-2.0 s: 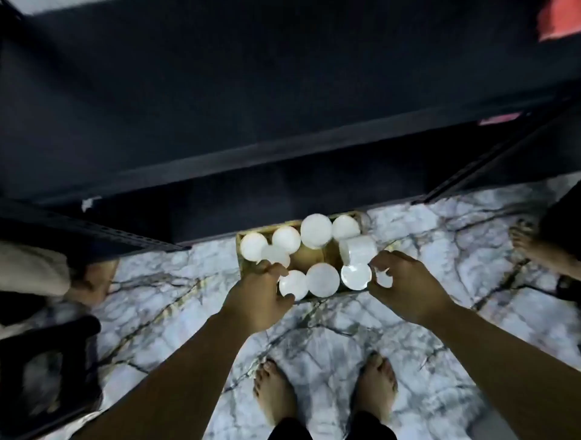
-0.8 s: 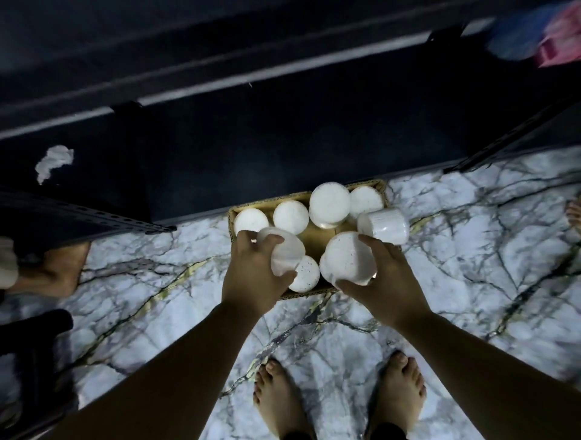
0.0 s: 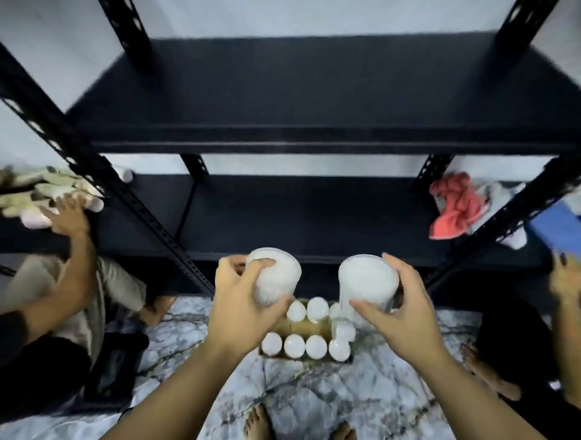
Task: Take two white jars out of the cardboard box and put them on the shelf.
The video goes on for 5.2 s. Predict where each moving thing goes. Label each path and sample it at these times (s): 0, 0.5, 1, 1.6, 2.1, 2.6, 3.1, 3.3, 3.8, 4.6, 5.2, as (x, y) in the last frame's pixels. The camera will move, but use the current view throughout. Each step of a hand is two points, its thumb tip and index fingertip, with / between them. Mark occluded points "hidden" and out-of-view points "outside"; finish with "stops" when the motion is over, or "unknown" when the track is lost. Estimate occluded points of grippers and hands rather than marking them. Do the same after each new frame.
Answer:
white plastic jar: (274, 276) (202, 138) (140, 65) (146, 45) (145, 23) stops
white plastic jar: (368, 287) (329, 136) (213, 55) (191, 41) (185, 20) (191, 20) stops
left hand: (292, 301)/(274, 265) (234, 154)/(168, 97) (159, 67)/(112, 28) (149, 51)/(127, 20) (150, 23)/outside (148, 31)/(123, 21) (174, 65)/(159, 51) (194, 100)/(186, 83) (286, 253)/(278, 230) (303, 327)/(302, 307) (313, 331)/(306, 308)
right hand: (355, 303)/(382, 257) (311, 167)/(344, 93) (197, 66)/(219, 12) (182, 62)/(191, 19) (172, 36)/outside (172, 31)/(212, 6) (197, 66)/(210, 42) (222, 96)/(232, 74) (332, 245)/(337, 222) (349, 335)/(355, 324) (342, 342)/(359, 327)

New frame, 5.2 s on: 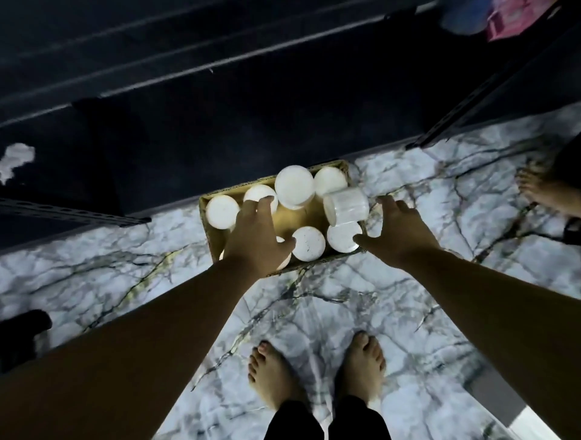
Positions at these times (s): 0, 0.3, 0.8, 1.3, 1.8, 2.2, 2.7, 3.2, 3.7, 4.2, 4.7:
white plastic jar: (294, 185) (297, 186) (299, 204) (225, 238) hidden hidden hidden hidden hidden hidden hidden
white plastic jar: (346, 206) (343, 206) (343, 211) outside hidden hidden hidden hidden hidden hidden hidden
left hand: (295, 238)/(269, 198) (306, 214)/(293, 168) (312, 218)/(298, 181) (228, 305)/(172, 137) unknown
right hand: (355, 238)/(379, 201) (331, 225)/(360, 193) (341, 238)/(355, 189) unknown

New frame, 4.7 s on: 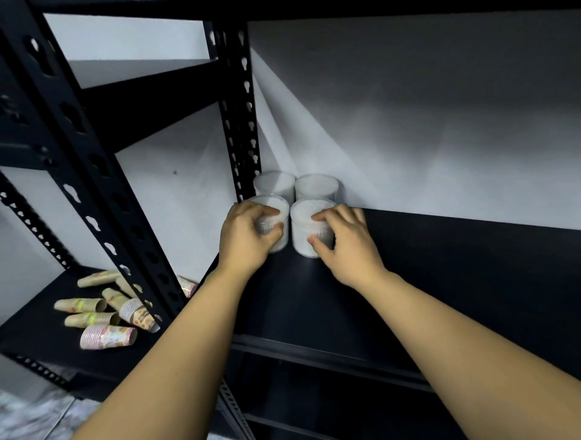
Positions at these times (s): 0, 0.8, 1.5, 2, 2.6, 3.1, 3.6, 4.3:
left hand: (280, 227)/(275, 214) (341, 347)/(335, 320) outside outside outside outside outside outside
right hand: (312, 238)/(316, 220) (392, 343)/(393, 338) outside outside outside outside outside outside

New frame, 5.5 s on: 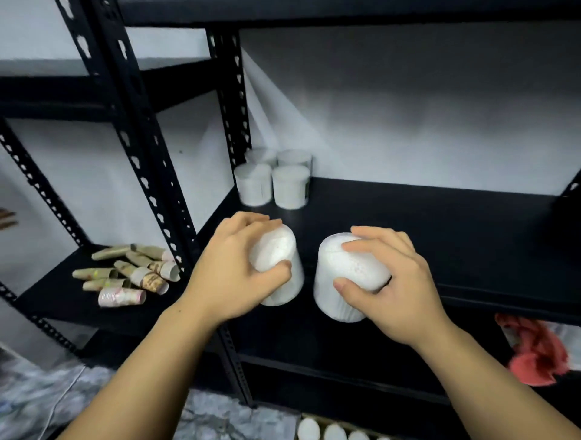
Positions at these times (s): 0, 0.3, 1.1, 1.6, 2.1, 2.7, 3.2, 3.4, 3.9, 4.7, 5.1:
white plastic jar: (277, 264) (249, 220) (250, 202) (242, 200) stops
white plastic jar: (350, 277) (296, 218) (282, 205) (286, 207) stops
left hand: (283, 262)/(282, 222) (260, 215)/(259, 189) (259, 191)/(252, 183) (268, 202)/(259, 177) (354, 315)/(346, 286) outside/(375, 439) outside outside outside outside outside
right hand: (338, 285)/(341, 254) (282, 218)/(293, 200) (266, 206)/(281, 193) (278, 212)/(307, 174) (387, 312)/(393, 305) outside outside outside outside outside outside

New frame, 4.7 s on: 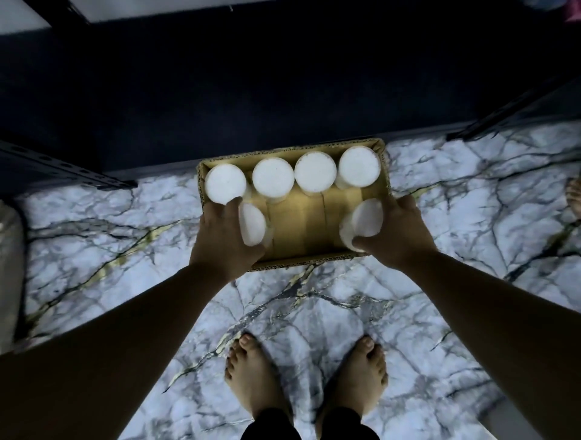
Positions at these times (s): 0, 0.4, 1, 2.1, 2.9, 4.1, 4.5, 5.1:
white plastic jar: (251, 225) (267, 241) hidden hidden hidden hidden hidden hidden
white plastic jar: (363, 224) (440, 255) hidden hidden hidden hidden hidden hidden
left hand: (267, 248)/(238, 201) (295, 283)/(247, 169) unknown
right hand: (352, 242)/(377, 204) (437, 285)/(454, 194) unknown

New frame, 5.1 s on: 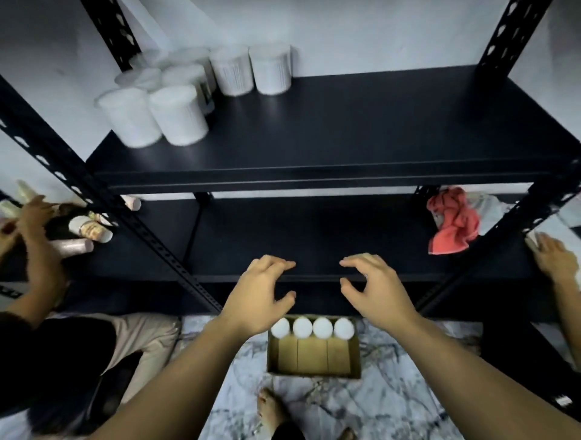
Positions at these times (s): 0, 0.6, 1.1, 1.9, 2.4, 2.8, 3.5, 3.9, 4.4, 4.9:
white plastic jar: (322, 327) (322, 327) (322, 327) (322, 327) (325, 340) (319, 350) (307, 306) (264, 277) (194, 214) (235, 111)
white plastic jar: (344, 328) (344, 328) (344, 328) (344, 328) (340, 343) (342, 353) (346, 318) (329, 287) (293, 226) (317, 121)
left hand: (295, 290)/(293, 259) (277, 339)/(279, 318) (311, 361)/(311, 346) (324, 353)/(325, 331) (324, 353)/(327, 330) (320, 362)/(321, 337) (309, 317)/(314, 284) (273, 289)/(280, 250) (207, 227)/(217, 174) (248, 115)/(243, 69)
right hand: (343, 279)/(340, 263) (343, 344)/(342, 327) (340, 358)/(342, 352) (337, 352)/(342, 331) (337, 355)/(341, 333) (339, 359)/(345, 340) (339, 321)/(344, 299) (316, 296)/(329, 261) (267, 243)/(286, 197) (295, 128)/(306, 86)

